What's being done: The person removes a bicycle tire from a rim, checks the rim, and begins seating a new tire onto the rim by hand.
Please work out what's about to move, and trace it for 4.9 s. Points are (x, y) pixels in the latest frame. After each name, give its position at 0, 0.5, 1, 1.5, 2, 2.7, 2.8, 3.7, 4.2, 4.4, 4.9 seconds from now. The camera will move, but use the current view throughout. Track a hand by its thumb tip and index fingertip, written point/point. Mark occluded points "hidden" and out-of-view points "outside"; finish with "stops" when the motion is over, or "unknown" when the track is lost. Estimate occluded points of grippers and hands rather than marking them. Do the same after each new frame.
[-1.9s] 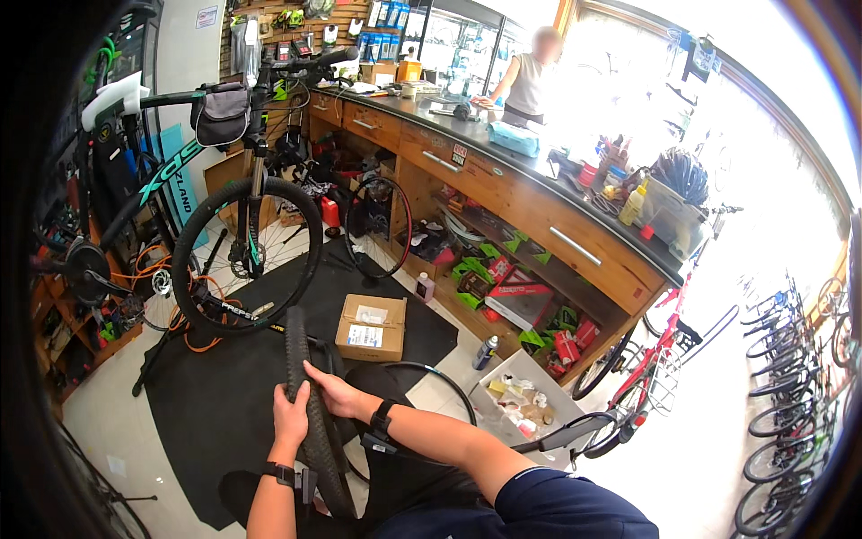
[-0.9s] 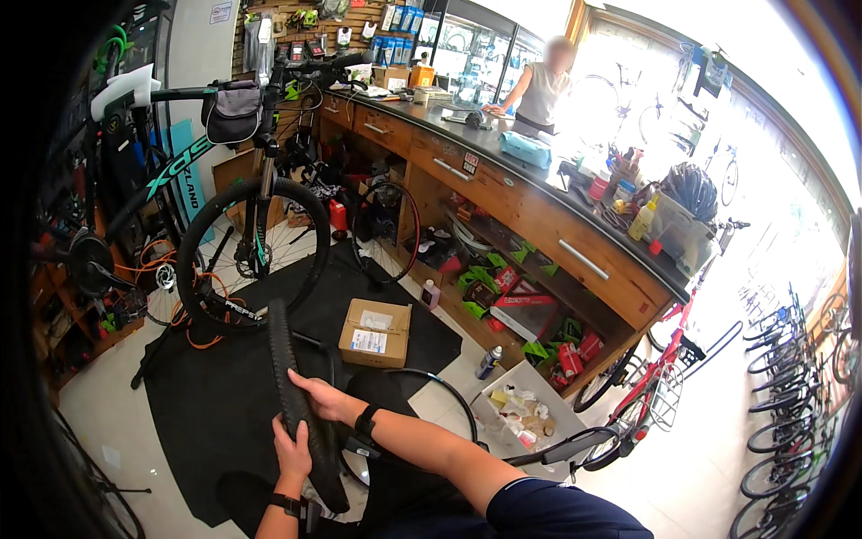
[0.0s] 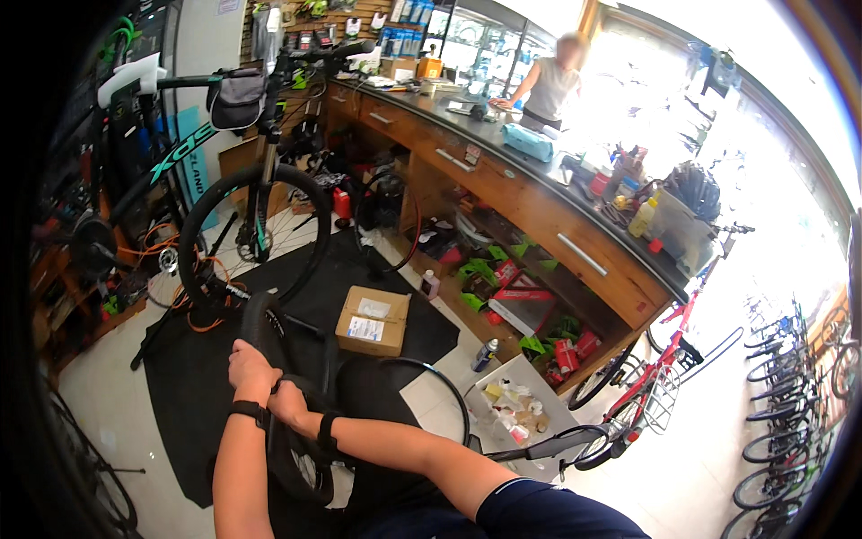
bicycle rear wheel with knobby black tire: (285, 402) (272, 411) (262, 409) (255, 411) (252, 409) (269, 403) (271, 403) (289, 397) (279, 398) stops
black rubber inner tube: (310, 418) (290, 428) (322, 389) (334, 391) (331, 398) (331, 393) (331, 393) (346, 275) (350, 274) (350, 275) (332, 351)
left hand: (274, 368)/(239, 348) (253, 378)/(226, 356) (220, 381)/(201, 365) (209, 379)/(202, 367) (213, 377)/(197, 372) (233, 364)/(237, 372) (236, 363)/(239, 372) (263, 363)/(255, 363) (245, 369)/(236, 367) (244, 369)/(233, 367) (252, 377)/(237, 368)
right hand: (256, 390)/(271, 391) (260, 399)/(264, 408) (328, 347)/(318, 352) (343, 338)/(334, 336) (341, 340)/(332, 338) (338, 343)/(331, 338) (338, 343)/(331, 339) (327, 314)/(336, 275) (330, 291)/(357, 246) (328, 288)/(354, 249) (310, 348)/(313, 338)

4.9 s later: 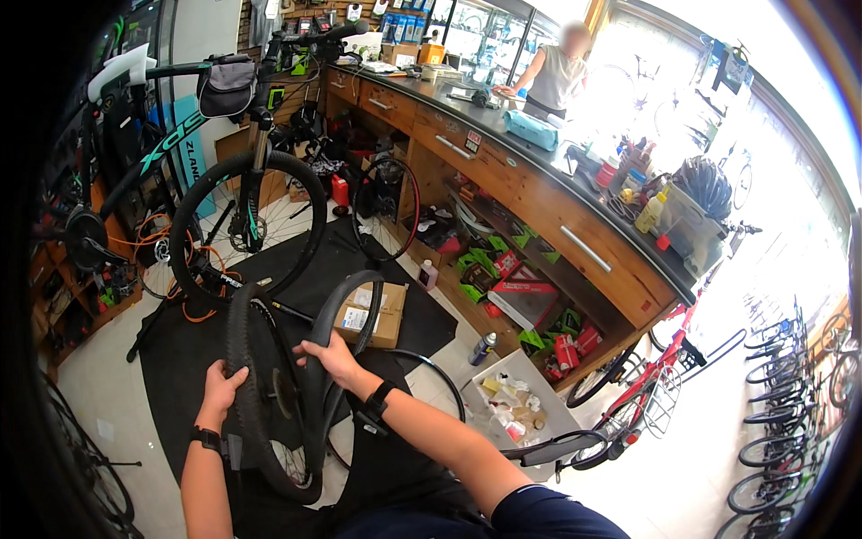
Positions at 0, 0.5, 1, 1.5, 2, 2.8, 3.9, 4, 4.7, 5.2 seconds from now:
bicycle rear wheel with knobby black tire: (272, 393) (288, 396) (292, 398) (287, 400) (266, 396) (266, 401) (250, 397) stops
black rubber inner tube: (327, 344) (313, 352) (316, 354) (312, 359) (298, 369) (283, 399) (350, 385) stops
left hand: (246, 369)/(232, 360) (277, 379)/(267, 372) (281, 386)/(272, 378) (266, 355)/(256, 358) (259, 350)/(254, 350) (248, 384)/(217, 369) (200, 374)/(188, 366) (199, 374)/(188, 365) (201, 369)/(197, 361) (210, 368)/(198, 362)
right hand: (304, 341)/(308, 330) (277, 365)/(268, 373) (280, 369)/(275, 379) (273, 377)/(271, 388) (261, 379)/(256, 378) (259, 404)/(259, 404) (355, 319)/(353, 321) stops

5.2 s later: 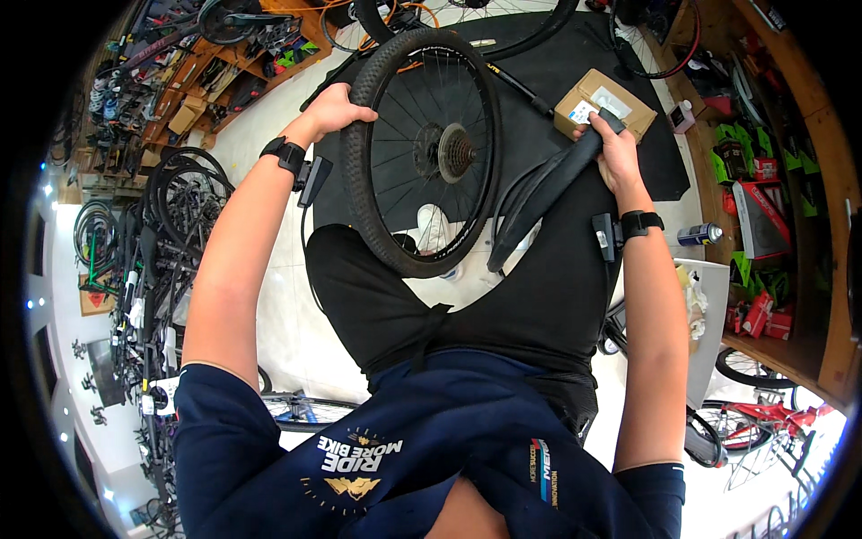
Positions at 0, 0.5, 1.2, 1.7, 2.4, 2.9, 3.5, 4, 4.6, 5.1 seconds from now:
bicycle rear wheel with knobby black tire: (423, 152) (423, 155) (422, 154) (448, 159) (459, 155) (457, 157) (480, 164) (479, 175) (467, 172) (468, 159)
black rubber inner tube: (550, 186) (550, 189) (550, 183) (549, 186) (553, 184) (549, 188) (534, 182) (528, 194) (519, 191) (519, 178)
left hand: (373, 116)/(362, 107) (365, 121)/(346, 103) (371, 96)/(354, 104) (436, 98)/(434, 114) (465, 111)/(452, 112) (448, 110)/(454, 123) (466, 152)/(475, 148) (463, 182)/(470, 174) (442, 189)/(437, 177) (435, 216)/(428, 191)
right hand: (592, 114)/(587, 115) (594, 112)/(589, 114) (589, 111)/(583, 113) (596, 115)/(590, 117) (596, 115)/(590, 116) (593, 120)/(589, 121) (531, 118)/(525, 126) (488, 108)/(471, 119) (458, 85)/(449, 100) (450, 92)/(447, 98)

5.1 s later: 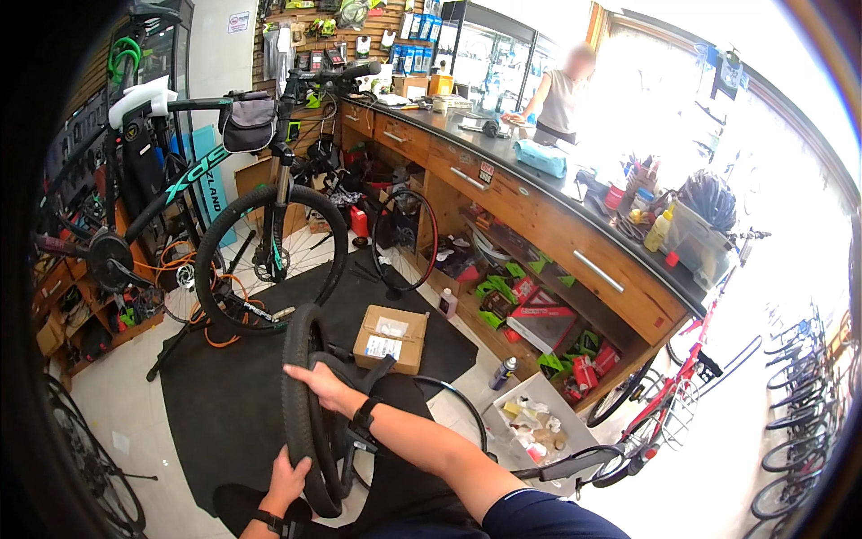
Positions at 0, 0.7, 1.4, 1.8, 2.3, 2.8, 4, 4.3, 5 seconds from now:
black rubber inner tube: (350, 411) (341, 413) (339, 413) (336, 425) (341, 418) (341, 426) (343, 426) (346, 423) (332, 439)
left hand: (308, 458)/(293, 443) (291, 382)/(271, 374) (291, 394)/(271, 378) (292, 410)/(266, 389) (294, 397)/(279, 390) (306, 396)/(284, 389) (311, 417)/(299, 410) (321, 420)/(302, 409) (320, 425)/(282, 386)
right hand: (287, 367)/(285, 372) (284, 399)/(284, 398) (280, 422)/(281, 413) (279, 436)/(280, 427) (284, 441)/(280, 432) (304, 413)/(299, 416) (312, 376)/(307, 376) (318, 373)/(311, 374) (308, 378)/(298, 375)

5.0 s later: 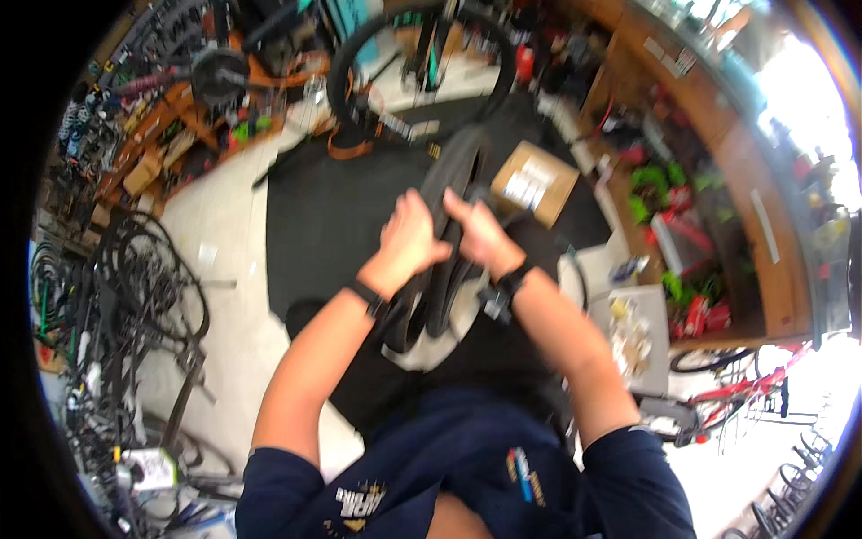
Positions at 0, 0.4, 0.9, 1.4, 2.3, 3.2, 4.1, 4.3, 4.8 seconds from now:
bicycle rear wheel with knobby black tire: (435, 240) (427, 240) (413, 236) (426, 234) (441, 223) (359, 234) (282, 188) (268, 179) (260, 183)
black rubber inner tube: (451, 269) (459, 259) (482, 271) (483, 267) (496, 271) (465, 273) (500, 264) (498, 271) (505, 269)
left hand: (443, 250)/(414, 196) (411, 228)/(398, 190) (371, 207)/(361, 173) (417, 196)/(393, 191) (439, 160)/(436, 173) unknown
right hand: (449, 194)/(437, 189) (461, 189)/(460, 198) (503, 199)/(493, 207) (507, 200)/(496, 207) (519, 204)/(508, 210) (485, 181)/(476, 180) (527, 158)/(523, 157) stops

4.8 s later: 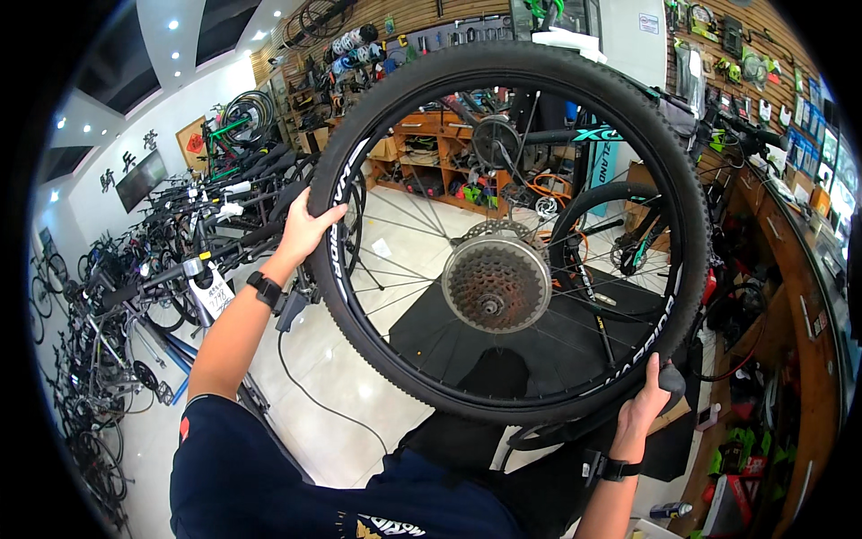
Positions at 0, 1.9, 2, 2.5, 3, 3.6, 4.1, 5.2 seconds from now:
bicycle rear wheel with knobby black tire: (504, 245) (524, 316) (521, 316) (515, 299) (515, 277) (501, 270) (516, 275) (568, 351)
black rubber inner tube: (593, 424) (573, 420) (573, 419) (584, 419) (584, 424) (583, 429) (569, 438) (587, 413)
left hand: (344, 209)/(335, 196) (357, 222)/(371, 188) (338, 217)/(356, 188) (329, 172)/(345, 170) (368, 183)/(374, 164) (356, 195)/(362, 193) (351, 222)/(358, 165) (567, 292)/(585, 264)
right hand: (657, 356)/(659, 354) (662, 359)/(641, 355) (663, 359)/(642, 355) (663, 360)/(643, 357) (666, 362)/(648, 358) (665, 361)/(654, 354) (645, 363)/(635, 359) (610, 380)/(600, 384)

